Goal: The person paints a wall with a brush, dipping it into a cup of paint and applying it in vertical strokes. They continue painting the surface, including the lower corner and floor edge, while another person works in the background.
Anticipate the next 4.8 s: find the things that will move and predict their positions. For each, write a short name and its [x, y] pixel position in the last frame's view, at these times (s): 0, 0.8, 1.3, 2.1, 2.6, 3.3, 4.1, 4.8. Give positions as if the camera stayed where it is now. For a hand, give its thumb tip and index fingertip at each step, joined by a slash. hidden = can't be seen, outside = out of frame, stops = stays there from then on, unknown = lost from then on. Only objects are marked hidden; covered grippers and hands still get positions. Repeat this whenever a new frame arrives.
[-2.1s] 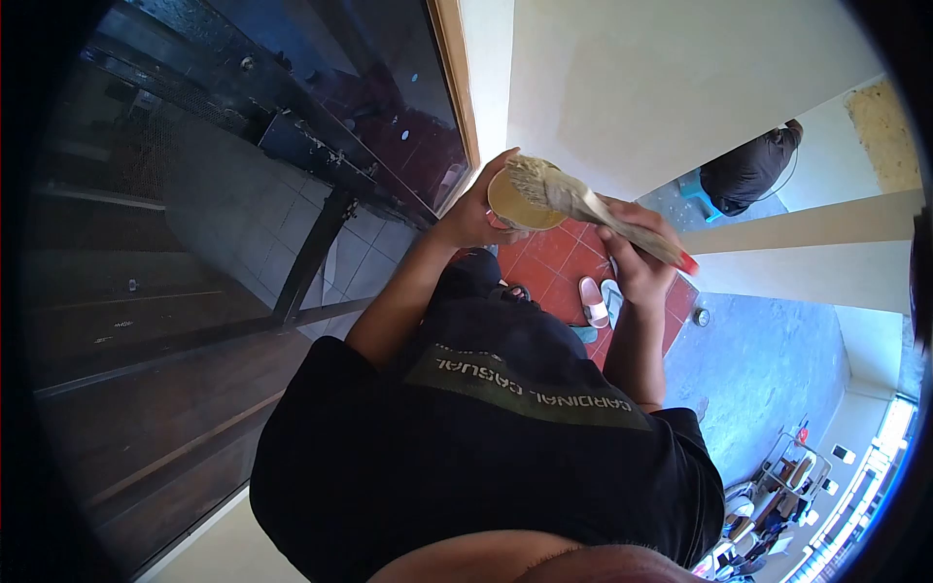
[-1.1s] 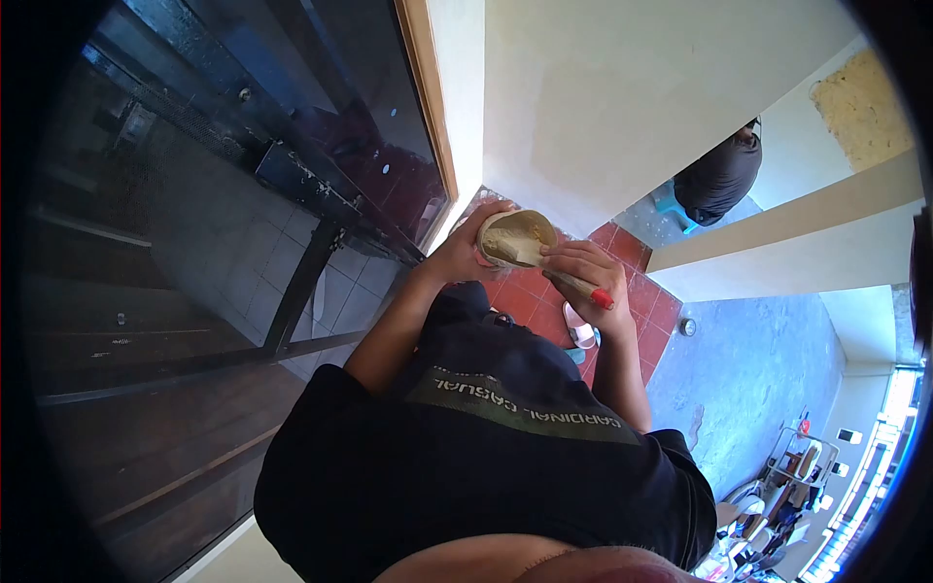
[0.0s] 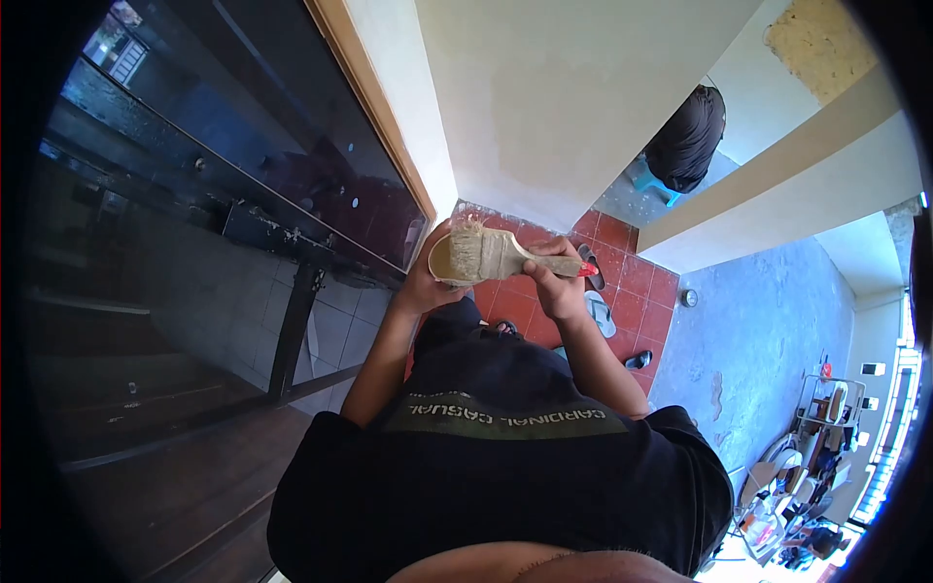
paintbrush with red-tipped handle: [513, 258] [513, 254] [511, 250] [500, 259] [503, 254] [504, 261] [493, 258] [477, 245]
right hand: [525, 265]/[534, 257] [529, 261]/[527, 253] [534, 261]/[534, 251] [519, 269]/[517, 261] [515, 279]/[520, 258] [519, 274]/[519, 266] [510, 265]/[510, 257] [494, 252]/[496, 245]

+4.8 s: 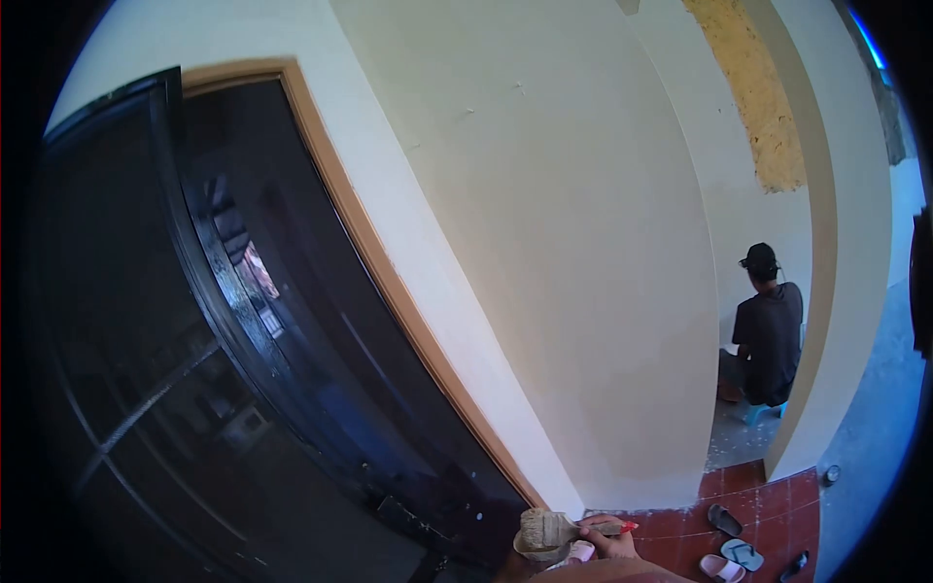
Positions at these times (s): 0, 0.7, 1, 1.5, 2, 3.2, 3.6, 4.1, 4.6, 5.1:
cup of beige paint: hidden hidden hidden hidden [552, 541] [560, 494] [606, 497] [597, 500] stops
paintbrush with red-tipped handle: [569, 529] [602, 511] [603, 507] [586, 512] [588, 517] [590, 470] [634, 473] [626, 479] [614, 488] [614, 487]
right hand: [581, 532]/[584, 527] [608, 515]/[610, 510] [613, 512]/[616, 509] [596, 515]/[595, 512] [600, 521]/[599, 515] [604, 471]/[605, 467] [648, 468]/[646, 466] [639, 473]/[637, 472] [626, 484]/[625, 482] [623, 484]/[624, 483]

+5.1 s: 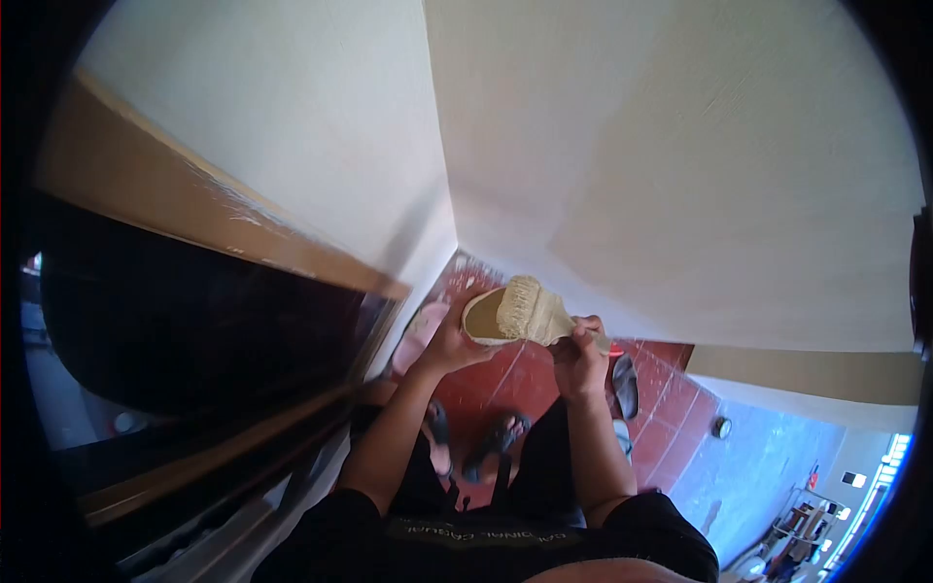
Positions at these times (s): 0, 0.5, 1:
cup of beige paint: [491, 318] [486, 299] [502, 300]
paintbrush with red-tipped handle: [553, 321] [536, 299] [550, 316]
left hand: [499, 350]/[482, 288] [488, 328]/[481, 269] [502, 334]/[503, 277]
right hand: [580, 331]/[580, 323] [558, 312]/[559, 298] [575, 327]/[569, 326]

